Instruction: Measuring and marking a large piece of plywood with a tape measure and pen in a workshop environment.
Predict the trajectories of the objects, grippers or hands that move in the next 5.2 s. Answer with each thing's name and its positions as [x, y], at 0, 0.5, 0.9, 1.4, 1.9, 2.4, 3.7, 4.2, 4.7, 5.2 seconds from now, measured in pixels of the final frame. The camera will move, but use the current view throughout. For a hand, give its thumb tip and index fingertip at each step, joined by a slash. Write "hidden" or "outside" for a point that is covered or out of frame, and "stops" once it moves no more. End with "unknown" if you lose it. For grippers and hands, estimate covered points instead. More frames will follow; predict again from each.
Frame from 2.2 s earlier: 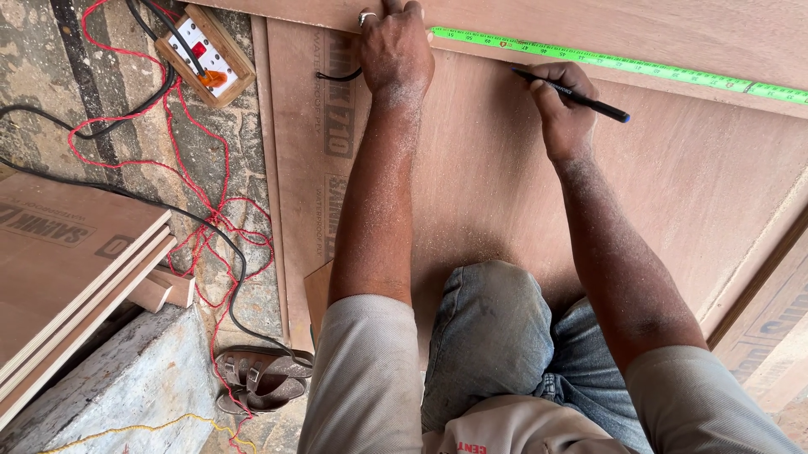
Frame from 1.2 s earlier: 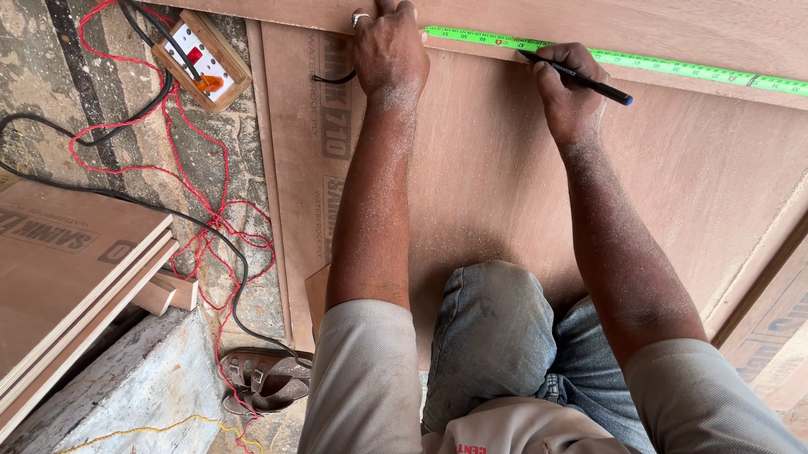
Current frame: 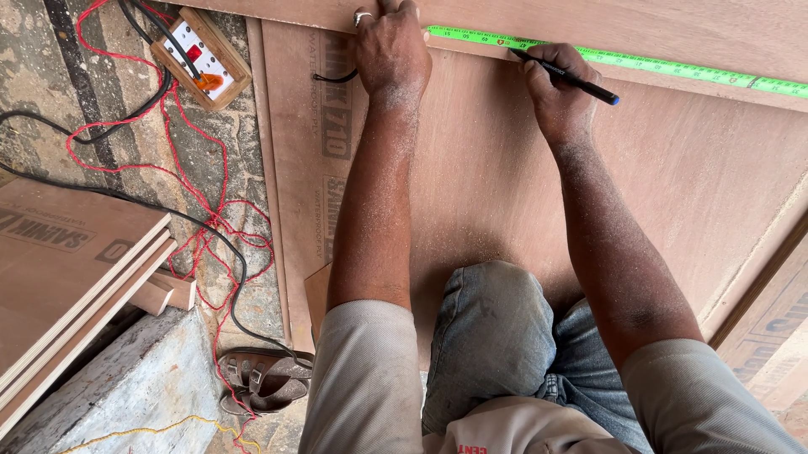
black pen with blue end: [564, 76] [564, 76] [565, 77] [564, 76] [539, 187] [593, 164] [581, 80] [580, 80] [578, 78] [600, 85]
right hand: [532, 61]/[528, 58] [532, 60]/[528, 58] [532, 65]/[529, 62] [531, 65]/[528, 63] [500, 199]/[495, 197] [552, 162]/[549, 159] [551, 66]/[546, 60] [550, 66]/[545, 60] [549, 67]/[544, 60] [567, 73]/[564, 67]

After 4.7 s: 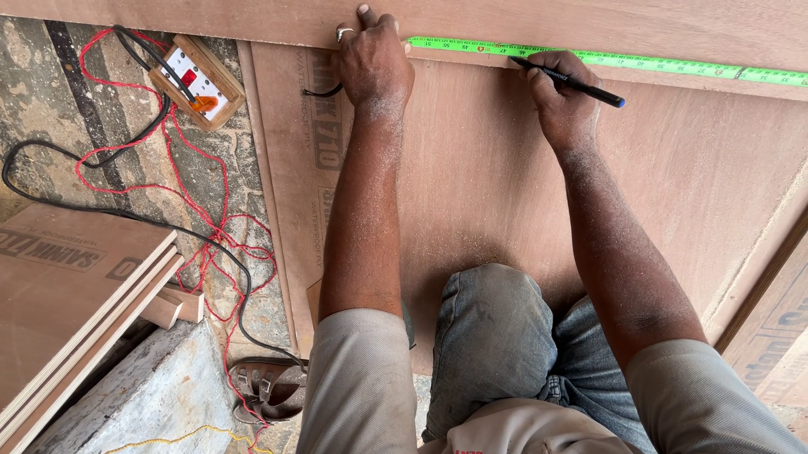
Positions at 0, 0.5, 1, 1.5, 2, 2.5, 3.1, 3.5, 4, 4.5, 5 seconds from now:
green tape measure: [600, 58] [608, 61] [608, 62] [606, 63] [606, 62] [605, 61] [607, 56] [607, 59] [603, 58] [600, 57] [623, 56]
black pen with blue end: [567, 79] [591, 84] [588, 84] [586, 84] [586, 84] [588, 85] [584, 80] [582, 83] [583, 84] [581, 82] [585, 166]
left hand: [404, 47]/[385, 25] [405, 46]/[387, 25] [401, 48]/[386, 27] [401, 49]/[385, 26] [401, 49]/[385, 26] [402, 47]/[384, 25] [400, 44]/[385, 23] [392, 50]/[370, 19] [399, 49]/[374, 20] stops
right hand: [537, 71]/[531, 64] [556, 75]/[553, 69] [554, 74]/[550, 68] [553, 73]/[549, 67] [552, 74]/[548, 68] [554, 74]/[550, 67] [552, 71]/[549, 66] [548, 72]/[547, 69] [550, 73]/[547, 69] [549, 74]/[546, 69] [550, 158]/[547, 148]

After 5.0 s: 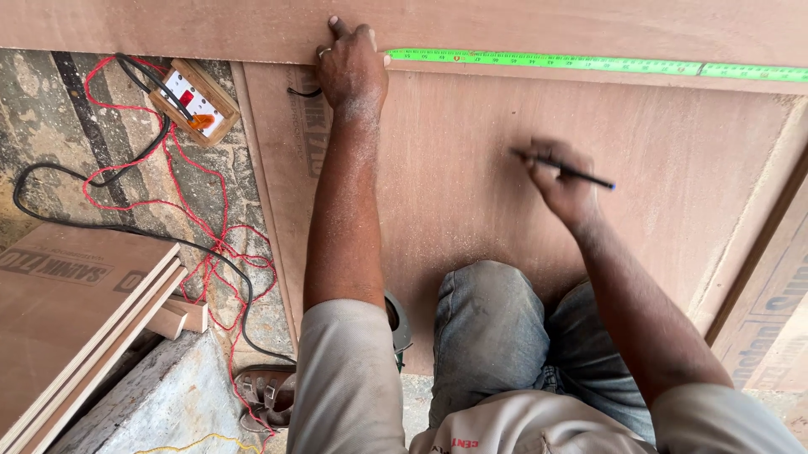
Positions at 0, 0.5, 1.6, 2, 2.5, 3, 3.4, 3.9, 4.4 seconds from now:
green tape measure: [593, 63] [636, 102] [467, 61] [434, 60] [441, 61] [446, 64] stops
black pen with blue end: [563, 168] [557, 242] [565, 240] [566, 240] [569, 236] [571, 235] [572, 153] [539, 91] [543, 93]
left hand: [386, 59]/[363, 35] [463, 82]/[456, 87] [408, 62]/[399, 63] [407, 62]/[399, 62] [419, 66]/[409, 62] [423, 70]/[411, 65] stops
right hand: [530, 160]/[527, 152] [535, 240]/[532, 230] [540, 239]/[537, 229] [541, 240]/[538, 227] [543, 237]/[540, 226] [542, 233]/[541, 222] [536, 143]/[535, 142] [509, 82]/[506, 80] [510, 88]/[506, 86]

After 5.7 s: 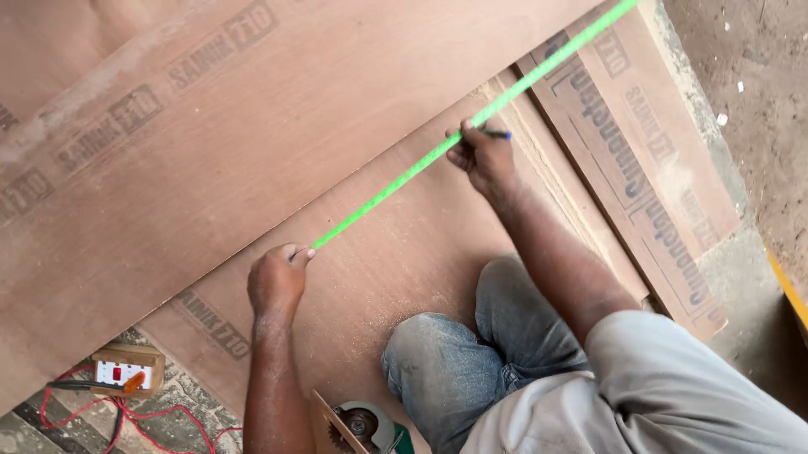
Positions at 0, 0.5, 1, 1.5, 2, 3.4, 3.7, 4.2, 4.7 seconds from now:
green tape measure: [454, 139] [440, 116] [433, 108] [414, 106] [402, 106] stops
black pen with blue end: [487, 134] [602, 8] [565, 71] [529, 133] [467, 241] stops
left hand: [310, 252]/[305, 256] [292, 229]/[286, 233] [302, 214]/[298, 220] [297, 177]/[292, 184] [294, 170]/[280, 172] [264, 185]/[246, 188] [263, 187]/[245, 187] [263, 186]/[243, 185] [259, 186]/[242, 181]
right hand: [467, 121]/[461, 125] [585, 4]/[581, 10] outside/[559, 9] [510, 123]/[513, 119] [465, 282]/[462, 244] [467, 277]/[473, 248] [465, 275]/[472, 248] stops

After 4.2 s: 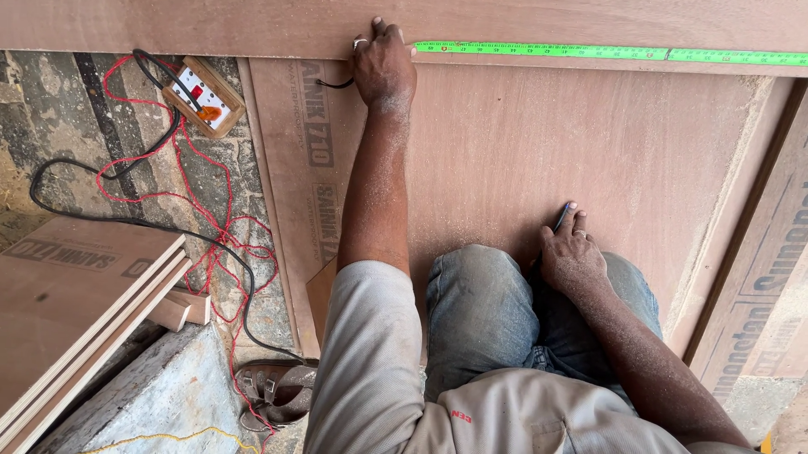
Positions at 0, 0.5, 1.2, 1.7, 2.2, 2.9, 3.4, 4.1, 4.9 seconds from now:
green tape measure: [603, 52] [603, 51] [608, 49] [614, 52] [617, 56] [608, 69] [588, 73] [587, 75] [606, 72]
black pen with blue end: [559, 223] [558, 223] [559, 221] [556, 222] [558, 222] [548, 129] [522, 88] [521, 87] [540, 149]
left hand: [409, 49]/[391, 35] [405, 46]/[391, 30] [404, 46]/[390, 29] [408, 49]/[391, 31] [402, 50]/[391, 34] [415, 63]/[395, 49] [419, 66]/[403, 52] stops
right hand: [536, 255]/[552, 234] [538, 252]/[552, 236] [539, 250]/[550, 235] [536, 252]/[548, 235] [536, 252]/[549, 239] [523, 120]/[520, 100] [496, 81]/[492, 76] [495, 82]/[491, 81] [511, 146]/[505, 142]

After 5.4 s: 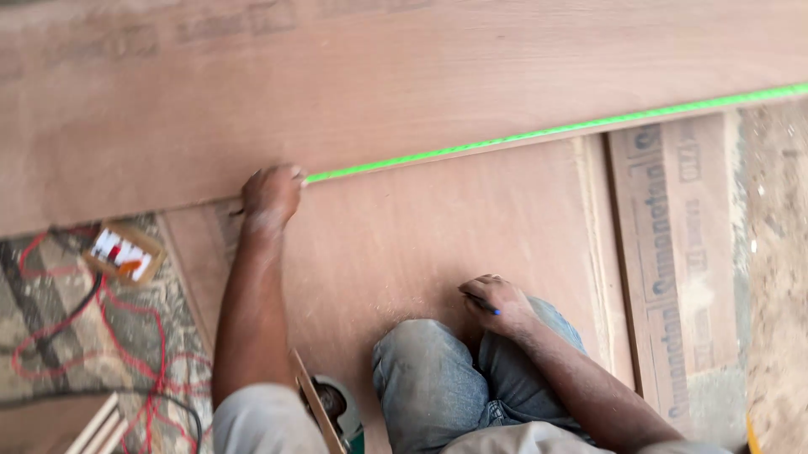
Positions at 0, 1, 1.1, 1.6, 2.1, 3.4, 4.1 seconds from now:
green tape measure: [543, 132] [440, 49] [438, 44] [416, 19] [325, 6] [432, 15] [461, 18]
black pen with blue end: [481, 303] [457, 299] [457, 300] [465, 307] [520, 317] [431, 34] [467, 176]
left hand: [301, 179]/[301, 177] [335, 100]/[330, 113] [336, 94]/[327, 108] [312, 63]/[302, 72] [281, 10]/[274, 6] [332, 50]/[323, 23] [339, 54]/[332, 31]
right hand: [468, 303]/[462, 290] [446, 300]/[449, 298] [447, 300]/[451, 299] [452, 306]/[455, 304] [491, 310]/[490, 305] [404, 33]/[400, 31] [455, 174]/[459, 158]

